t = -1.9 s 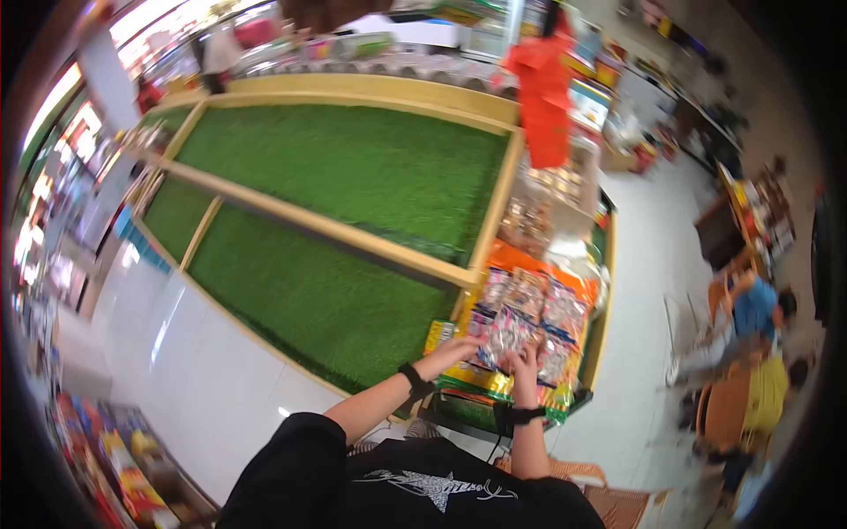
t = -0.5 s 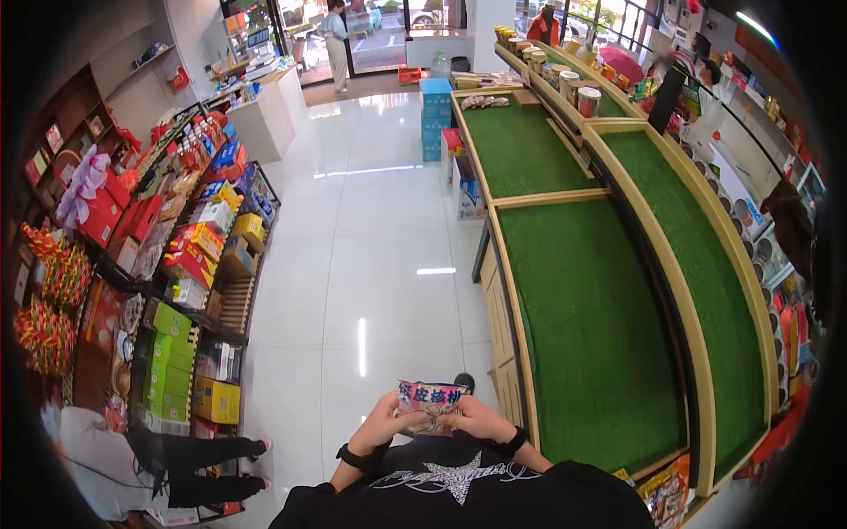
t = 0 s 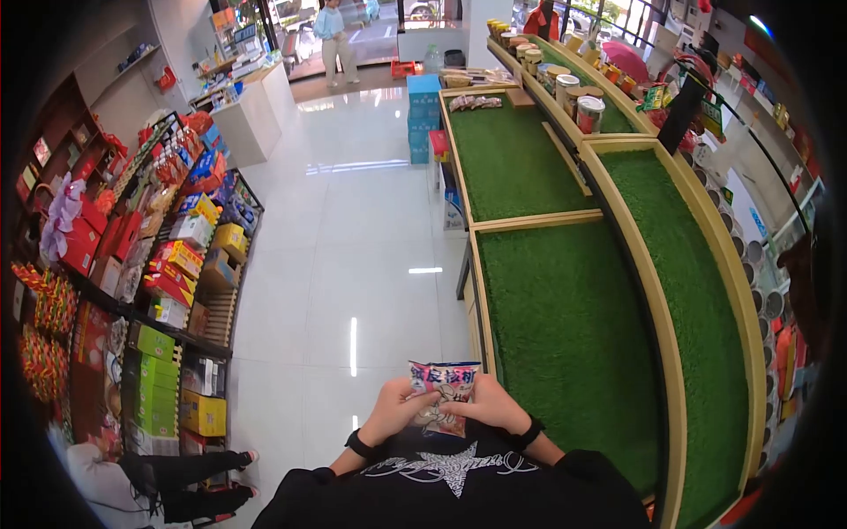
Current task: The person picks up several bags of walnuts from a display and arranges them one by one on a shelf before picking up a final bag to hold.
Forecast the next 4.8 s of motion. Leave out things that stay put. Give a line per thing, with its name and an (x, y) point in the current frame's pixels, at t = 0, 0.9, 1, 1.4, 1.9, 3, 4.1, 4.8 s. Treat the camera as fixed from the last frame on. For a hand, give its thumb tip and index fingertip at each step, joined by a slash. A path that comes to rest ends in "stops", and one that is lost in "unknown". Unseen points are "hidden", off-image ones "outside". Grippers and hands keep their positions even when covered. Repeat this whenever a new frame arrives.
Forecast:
pink and blue walnut bag: (443, 394) (367, 229) (357, 221) (342, 202) (369, 137) (382, 84) (447, 76) (477, 116)
left hand: (435, 396)/(439, 388) (360, 239)/(366, 230) (352, 231)/(358, 223) (336, 208)/(340, 206) (363, 146)/(365, 151) (375, 96)/(378, 98) (438, 80)/(440, 84) (457, 103)/(468, 101)
right hand: (442, 411)/(443, 391) (368, 243)/(371, 237) (355, 237)/(357, 234) (343, 214)/(352, 218) (377, 136)/(377, 142) (381, 91)/(381, 95) (444, 81)/(448, 87) (474, 120)/(475, 125)

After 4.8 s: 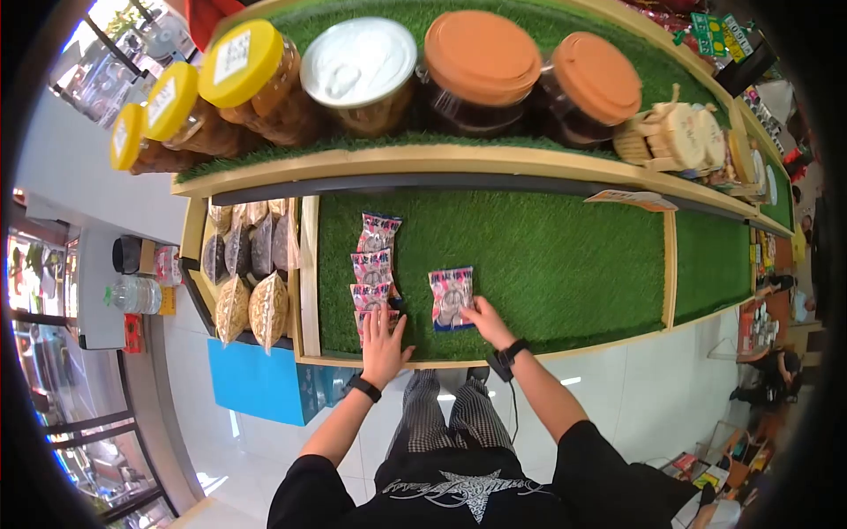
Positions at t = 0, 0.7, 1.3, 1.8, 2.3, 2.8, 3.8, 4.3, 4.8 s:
pink and blue walnut bag: (451, 298) (410, 248) (399, 243) (395, 236) (395, 236) (397, 242) (410, 252) stops
pink and blue walnut bag: (372, 267) (372, 267) (366, 265) (364, 267) (353, 264) (356, 265) (356, 265) hidden hidden
pink and blue walnut bag: (371, 296) (363, 293) (338, 292) (337, 293) (348, 290) (346, 289) (477, 419) hidden hidden
left hand: (413, 346)/(404, 316) (394, 324)/(398, 305) (376, 326)/(381, 305) (348, 307)/(317, 287) (365, 316)/(340, 284) (367, 322)/(338, 294) (572, 428)/(601, 385) (659, 473)/(686, 455) (692, 452)/(710, 441)
right hand: (460, 308)/(461, 302) (411, 262)/(421, 256) (401, 258)/(411, 253) (385, 276)/(395, 260) (368, 277)/(368, 252) (404, 267)/(392, 247) (599, 479)/(605, 472) (620, 527)/(624, 525) (673, 499)/(675, 497)

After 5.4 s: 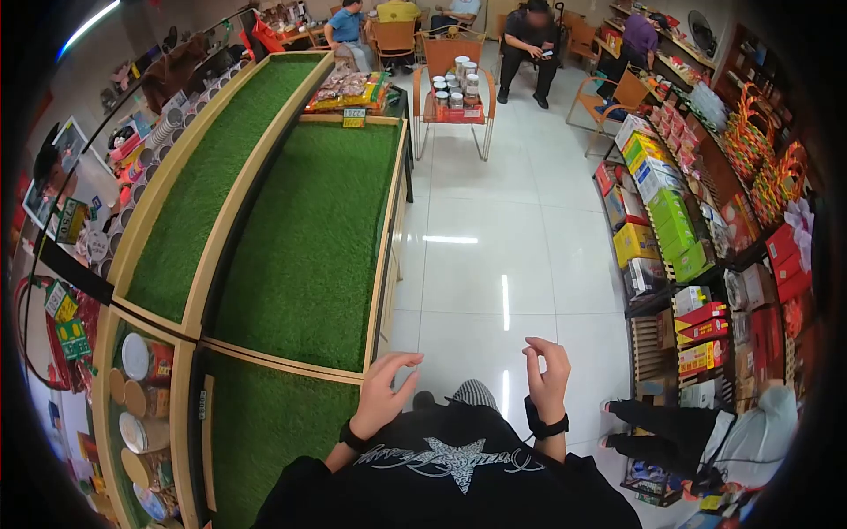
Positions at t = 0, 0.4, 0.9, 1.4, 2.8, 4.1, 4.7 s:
pink and blue walnut bag: hidden hidden hidden hidden (349, 94) (349, 94) (365, 99)
left hand: (414, 374)/(417, 358) (431, 276)/(431, 262) (474, 188)/(472, 177) (442, 128)/(440, 119) (440, 74)/(436, 73) (349, 91)/(345, 99) (365, 100)/(366, 105)
right hand: (530, 351)/(529, 345) (537, 253)/(535, 250) (545, 187)/(544, 186) (517, 137)/(516, 136) (487, 71)/(487, 70) (368, 78)/(363, 81) (373, 90)/(368, 95)

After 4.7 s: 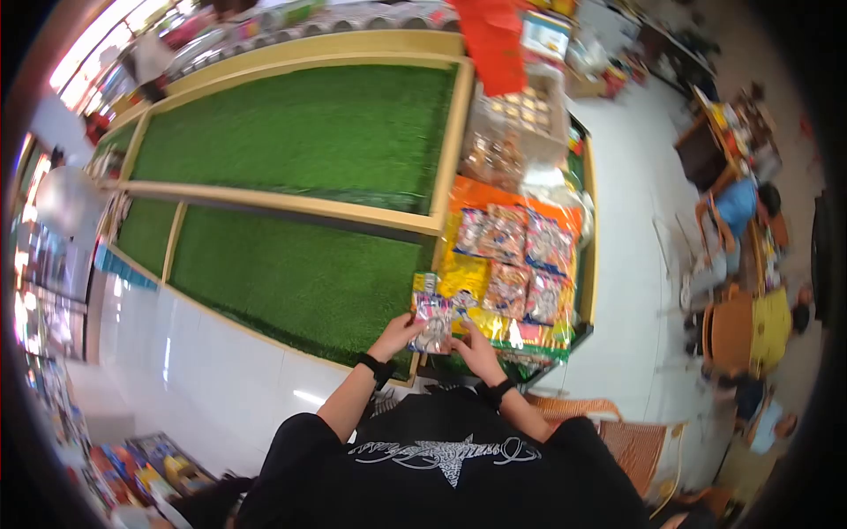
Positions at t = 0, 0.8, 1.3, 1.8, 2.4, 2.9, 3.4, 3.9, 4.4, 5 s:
pink and blue walnut bag: (433, 323) (250, 456) (222, 469) (165, 411) (147, 371) (122, 384) (112, 366) (95, 324) (91, 308) (79, 316)
left hand: (424, 324)/(426, 324) (271, 473)/(278, 464) (235, 488)/(236, 477) (174, 428)/(172, 420) (151, 390)/(152, 383) (126, 400)/(127, 394) (113, 377)/(116, 378) (95, 333)/(100, 333) (90, 311)/(93, 310) (79, 323)/(82, 321)
right hand: (450, 341)/(462, 327) (263, 468)/(263, 464) (234, 481)/(238, 474) (174, 418)/(177, 416) (152, 382)/(155, 379) (122, 388)/(128, 389) (111, 368)/(117, 367) (92, 319)/(98, 317) (88, 308)/(93, 305) (77, 313)/(81, 311)

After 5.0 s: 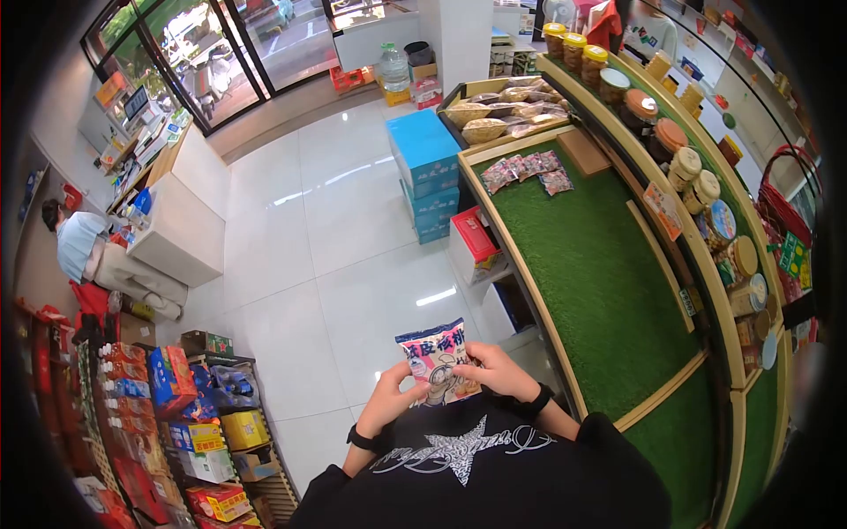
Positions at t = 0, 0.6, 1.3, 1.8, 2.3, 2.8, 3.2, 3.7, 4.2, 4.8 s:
pink and blue walnut bag: (438, 362) (430, 227) (508, 164) (533, 188) (542, 188) (537, 189) (537, 189) (537, 189) hidden hidden
left hand: (430, 386)/(429, 372) (420, 246)/(417, 244) (491, 164)/(491, 157) (520, 187)/(524, 184) (534, 186)/(537, 176) (491, 179)/(501, 179) (519, 202)/(526, 208) (525, 348)/(538, 358) (512, 441)/(520, 452) (594, 493)/(596, 501)
right hand: (452, 370)/(464, 367) (449, 230)/(456, 230) (515, 173)/(525, 172) (531, 192)/(542, 196) (537, 194)/(549, 201) (497, 218)/(503, 224) (497, 273)/(500, 276) (439, 425)/(442, 427) (403, 468)/(405, 469) outside

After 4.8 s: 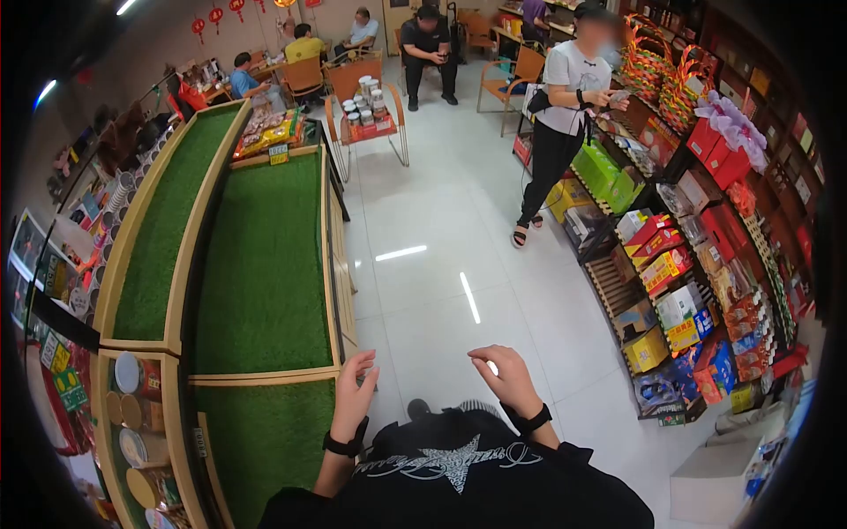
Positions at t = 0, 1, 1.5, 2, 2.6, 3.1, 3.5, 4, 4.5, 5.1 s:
left hand: (375, 370)/(371, 354) (361, 225)/(365, 214) (361, 191)/(365, 191) (326, 153)/(329, 149) (323, 140)/(321, 140) (357, 106)/(350, 105) (340, 102)/(333, 102) (294, 103)/(290, 105) (282, 115)/(279, 119) (273, 127)/(272, 136)
right hand: (477, 361)/(476, 355) (443, 209)/(438, 198) (443, 190)/(437, 183) (392, 142)/(387, 136) (375, 117)/(371, 118) (403, 97)/(399, 100) (388, 91)/(386, 95) (348, 77)/(345, 80) (309, 87)/(306, 90) (278, 123)/(274, 125)

